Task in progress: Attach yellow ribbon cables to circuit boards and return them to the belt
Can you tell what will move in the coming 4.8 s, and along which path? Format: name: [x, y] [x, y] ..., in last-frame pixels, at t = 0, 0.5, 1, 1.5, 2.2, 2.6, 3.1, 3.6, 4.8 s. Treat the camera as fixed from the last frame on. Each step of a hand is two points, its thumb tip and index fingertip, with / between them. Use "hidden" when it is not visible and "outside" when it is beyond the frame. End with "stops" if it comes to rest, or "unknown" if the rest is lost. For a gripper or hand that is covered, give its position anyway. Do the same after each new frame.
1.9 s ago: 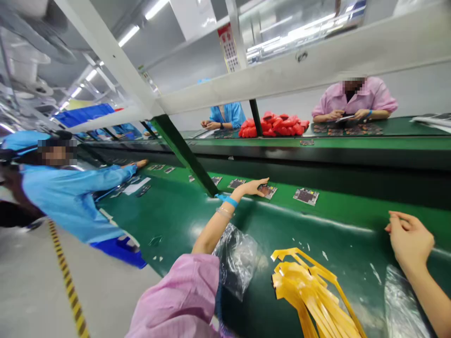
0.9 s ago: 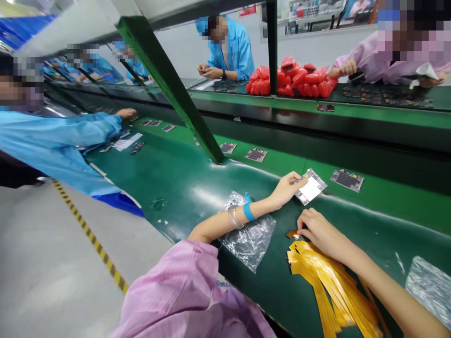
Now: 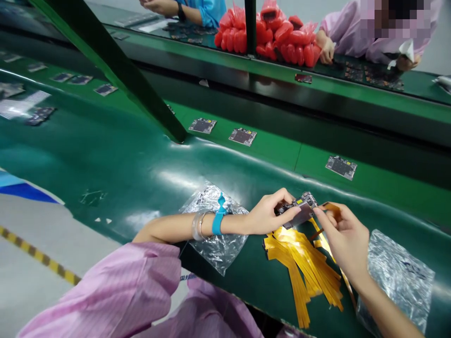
circuit board with silver shield: [299, 210] [303, 215] [292, 224] [291, 224] [287, 223] [288, 229] [320, 178] [422, 173] [422, 173]
yellow ribbon cable: [331, 216] [337, 217] [322, 234] [318, 239] [309, 241] [309, 245] [358, 190] [399, 191] [399, 191]
circuit board with silver shield: [202, 125] [202, 125] [202, 125] [202, 125] [202, 125] [202, 125] [202, 125] [255, 145] [306, 218]
left hand: [299, 209]/[288, 209] [307, 221]/[292, 206] [311, 239]/[297, 230] [309, 242]/[294, 232] [305, 241]/[297, 232] [301, 250]/[298, 237] [277, 156]/[276, 143] [253, 157]/[254, 139] [310, 226]/[290, 215]
right hand: [317, 209]/[320, 210] [320, 226]/[324, 212] [322, 238]/[325, 262] [314, 246]/[315, 265] [308, 248]/[306, 244] [304, 258]/[301, 253] [332, 187]/[332, 183] [298, 221]/[296, 223] [317, 218]/[317, 221]

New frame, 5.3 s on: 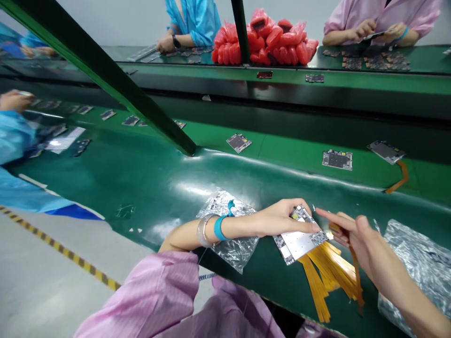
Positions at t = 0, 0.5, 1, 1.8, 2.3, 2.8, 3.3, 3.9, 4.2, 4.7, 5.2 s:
circuit board with silver shield: [300, 235] [299, 238] [299, 237] [299, 233] [298, 234] [295, 237] [295, 240] [291, 240] [289, 239] [323, 208] [374, 150]
yellow ribbon cable: [352, 250] [341, 249] [340, 247] [338, 245] [337, 245] [334, 247] [331, 247] [327, 245] [328, 241] [360, 212] [390, 174]
left hand: [328, 235]/[312, 221] [325, 245]/[311, 231] [323, 245]/[311, 232] [324, 243]/[310, 230] [324, 243]/[310, 231] [323, 246]/[310, 234] [319, 246]/[311, 237] [313, 247]/[307, 239] [310, 235]/[306, 234] [310, 177]/[305, 170] [320, 173]/[328, 155]
right hand: [347, 217]/[319, 215] [322, 232]/[323, 241] [322, 231]/[324, 243] [323, 230]/[324, 243] [319, 231]/[323, 244] [316, 235]/[325, 255] [316, 236]/[329, 266] [311, 238]/[324, 268] [323, 219]/[315, 249] [343, 214]/[339, 217] [384, 179]/[380, 171]

